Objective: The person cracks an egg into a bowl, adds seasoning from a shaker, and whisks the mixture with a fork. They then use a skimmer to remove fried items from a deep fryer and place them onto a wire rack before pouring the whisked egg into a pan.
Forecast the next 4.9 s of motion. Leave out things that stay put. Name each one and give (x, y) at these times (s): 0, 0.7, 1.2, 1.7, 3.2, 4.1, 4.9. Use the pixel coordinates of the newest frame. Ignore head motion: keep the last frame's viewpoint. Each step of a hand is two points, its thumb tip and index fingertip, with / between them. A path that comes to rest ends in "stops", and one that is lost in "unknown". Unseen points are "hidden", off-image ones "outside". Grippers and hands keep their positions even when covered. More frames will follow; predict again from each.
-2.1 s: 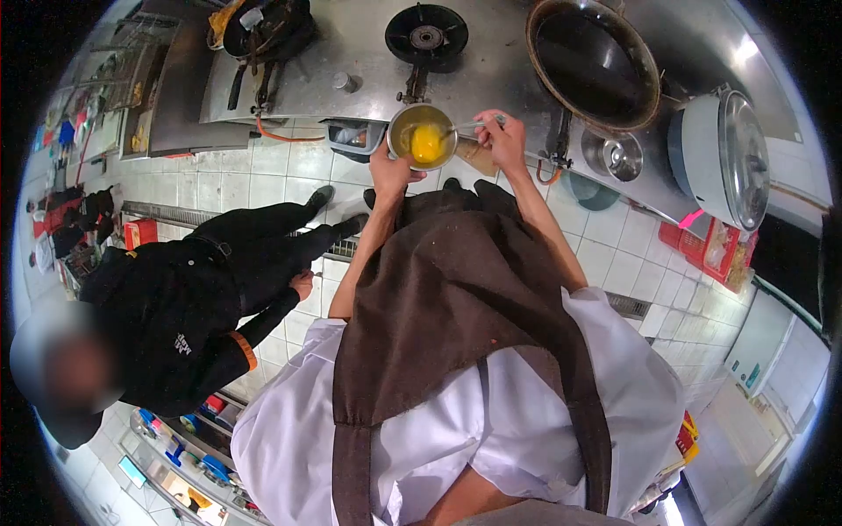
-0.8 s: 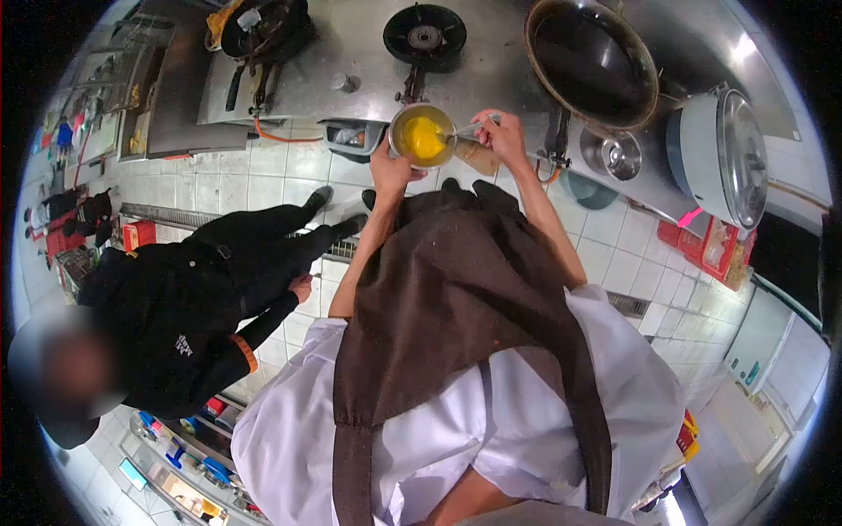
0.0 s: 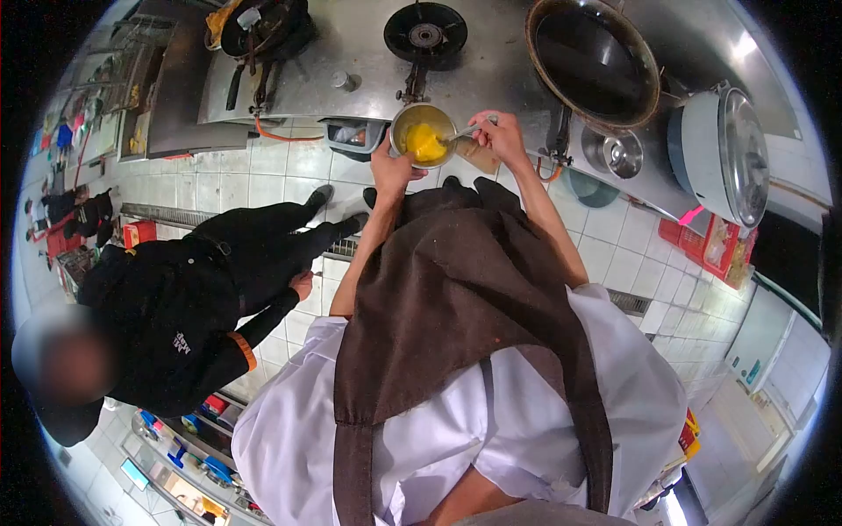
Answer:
small steel bowl: (424, 135) (423, 136) (424, 134) (424, 136) (437, 196) (386, 316) (348, 339)
metal fork: (466, 131) (468, 124) (468, 124) (466, 123) (480, 192) (415, 312) (366, 328)
left hand: (412, 158)/(401, 135) (413, 155)/(402, 130) (412, 153)/(401, 128) (415, 153)/(406, 138) (423, 215)/(419, 196) (378, 332)/(368, 315) (348, 355)/(327, 338)
right hand: (482, 116)/(473, 122) (483, 114)/(474, 120) (480, 115)/(471, 122) (485, 108)/(475, 116) (497, 178)/(488, 185) (428, 303)/(436, 307) (376, 324)/(382, 320)

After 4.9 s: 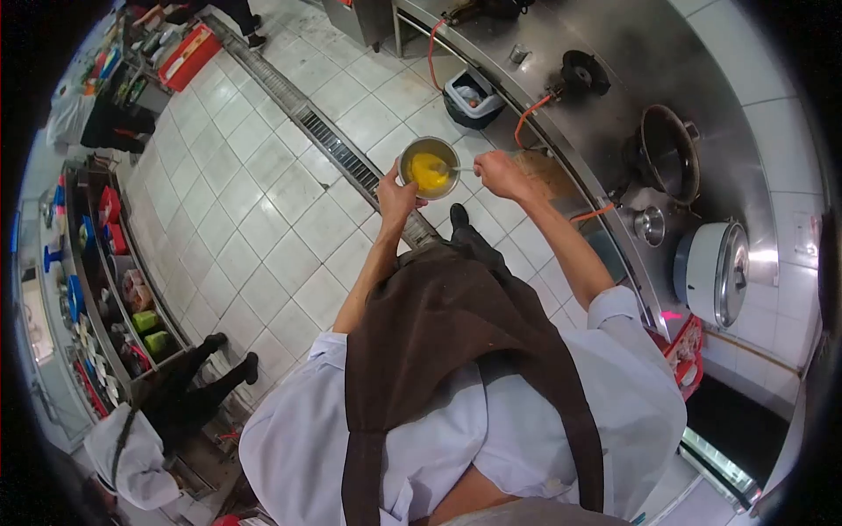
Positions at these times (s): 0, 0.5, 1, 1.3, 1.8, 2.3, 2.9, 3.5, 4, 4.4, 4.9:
small steel bowl: (429, 168) (439, 173) (451, 180) (461, 190) (470, 194) (499, 199) (549, 188) (583, 149) (576, 108) (560, 86) (552, 72)
metal fork: (459, 170) (467, 176) (480, 187) (485, 190) (495, 197) (527, 209) (561, 214) (597, 173) (592, 123) (578, 109) (569, 94)
left hand: (414, 184)/(405, 156) (426, 185)/(425, 168) (436, 192)/(436, 175) (448, 197)/(450, 181) (456, 203)/(455, 184) (483, 205)/(486, 192) (540, 188)/(539, 169) (569, 146)/(571, 127) (561, 104)/(564, 89) (547, 86)/(547, 73) (537, 71)/(540, 58)
right hand: (478, 169)/(480, 173) (485, 173)/(487, 176) (501, 189)/(502, 193) (507, 196)/(506, 199) (514, 206)/(514, 207) (542, 220)/(540, 224) (579, 222)/(575, 227) (611, 181)/(608, 185) (604, 135)/(602, 140) (595, 117)/(592, 120) (585, 96)/(582, 100)

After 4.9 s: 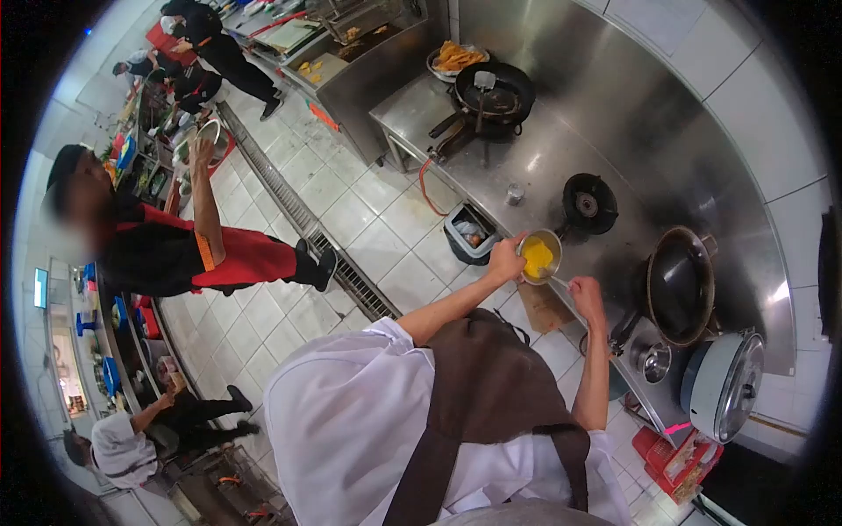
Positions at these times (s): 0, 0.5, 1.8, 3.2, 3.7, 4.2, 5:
small steel bowl: (538, 256) (523, 242) (541, 261) (552, 272) (536, 256) (530, 251) (487, 225)
metal fork: (558, 280) (542, 264) (558, 284) (567, 298) (557, 279) (555, 258) (526, 222)
left hand: (519, 261)/(527, 236) (505, 248)/(510, 223) (522, 263)/(529, 242) (535, 274)/(538, 257) (516, 258)/(524, 233) (508, 252)/(516, 228) (469, 237)/(469, 217)
right hand: (575, 282)/(573, 285) (559, 265)/(559, 269) (572, 290)/(571, 291) (577, 303)/(575, 308) (573, 285)/(572, 287) (578, 254)/(568, 258) (544, 214)/(536, 219)

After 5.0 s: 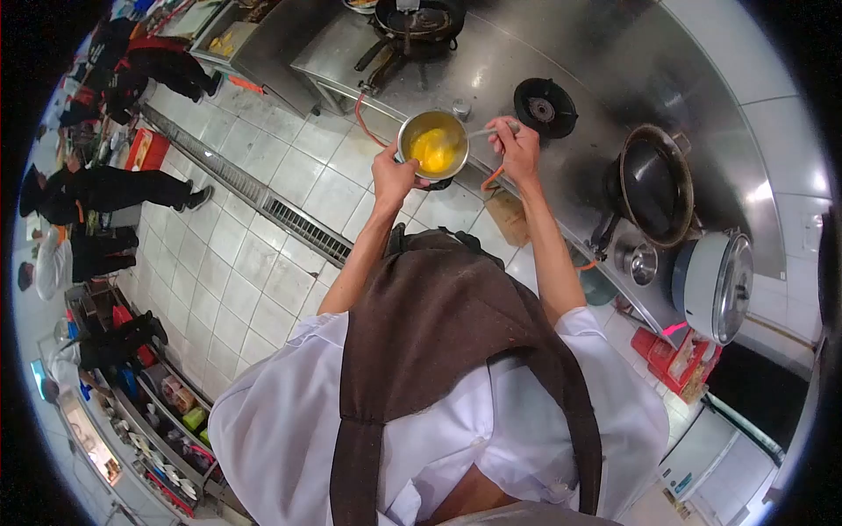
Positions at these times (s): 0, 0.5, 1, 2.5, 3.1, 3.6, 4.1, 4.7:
small steel bowl: (433, 146) (451, 156) (456, 192) (231, 104) (218, 72) (204, 84) (197, 89) (171, 96)
metal fork: (476, 134) (494, 156) (492, 190) (238, 80) (235, 58) (218, 69) (210, 75) (182, 83)
left hand: (416, 162)/(412, 141) (431, 174)/(426, 146) (440, 215)/(428, 188) (226, 122)/(229, 118) (211, 86)/(213, 83) (199, 95)/(200, 93) (192, 102)/(193, 100) (165, 108)/(167, 105)
right hand: (494, 122)/(486, 130) (515, 145)/(504, 151) (509, 176)/(501, 183) (246, 61)/(247, 65) outside outside outside unknown

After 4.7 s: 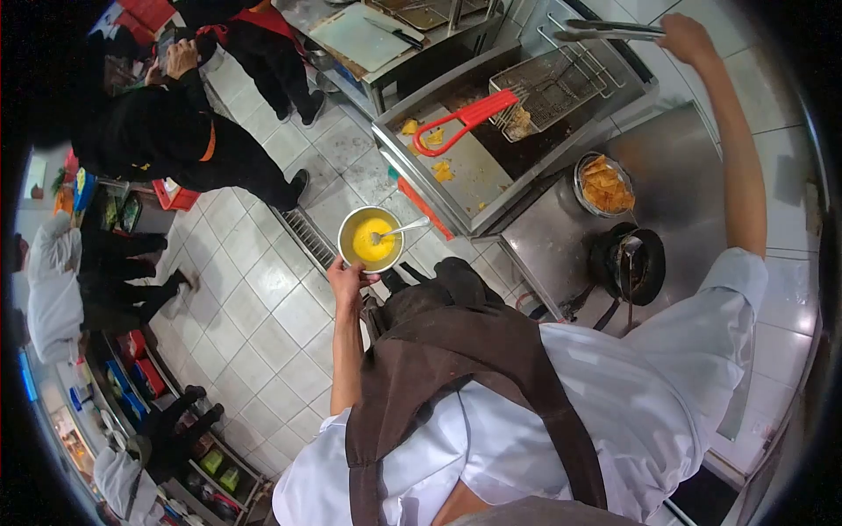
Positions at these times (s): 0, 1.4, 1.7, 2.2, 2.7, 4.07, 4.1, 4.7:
small steel bowl: (371, 239) (343, 215) (345, 208) (349, 213) (348, 212) (350, 189) (351, 189) (344, 201)
metal fork: (397, 230) (365, 197) (367, 192) (372, 197) (370, 197) (369, 183) (371, 182) (371, 191)
metal tongs: (612, 30) (474, 80) (494, 70) (501, 69) (505, 68) (649, 60) (638, 63) (546, 127)
fried food piece: hidden (458, 90) (470, 84) (480, 100) hidden hidden hidden hidden
left hand: (362, 263)/(362, 253) (345, 235)/(339, 228) (344, 230)/(339, 223) (348, 233)/(342, 225) (347, 235)/(341, 226) (343, 210)/(339, 199) (343, 210)/(340, 199) (336, 223)/(334, 212)
right hand: (665, 39)/(669, 27) (490, 65)/(487, 62) (512, 59)/(509, 53) (512, 57)/(521, 57) (492, 55)/(500, 52) (674, 67)/(682, 73) (668, 67)/(676, 72) (557, 114)/(558, 115)

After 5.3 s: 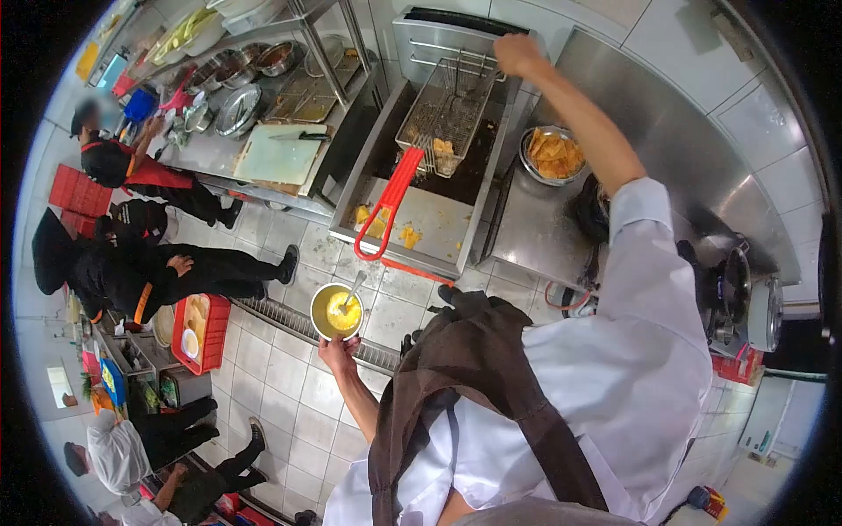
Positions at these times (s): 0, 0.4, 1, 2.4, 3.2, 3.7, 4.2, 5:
small steel bowl: (337, 312) (340, 308) (348, 312) (351, 509) outside outside outside (635, 505)
metal fork: (353, 292) (353, 292) (361, 293) (343, 501) outside outside outside (644, 515)
metal tongs: (501, 72) (520, 29) (508, 52) hidden hidden hidden hidden hidden
left hand: (340, 332)/(334, 323) (345, 328)/(338, 321) (353, 333)/(348, 326) (368, 516)/(359, 514) outside outside outside (628, 509)/(634, 499)
right hand: (506, 59)/(509, 57) (542, 9)/(543, 5) (524, 32)/(520, 28) (330, 494)/(328, 492) outside outside outside (648, 517)/(646, 516)

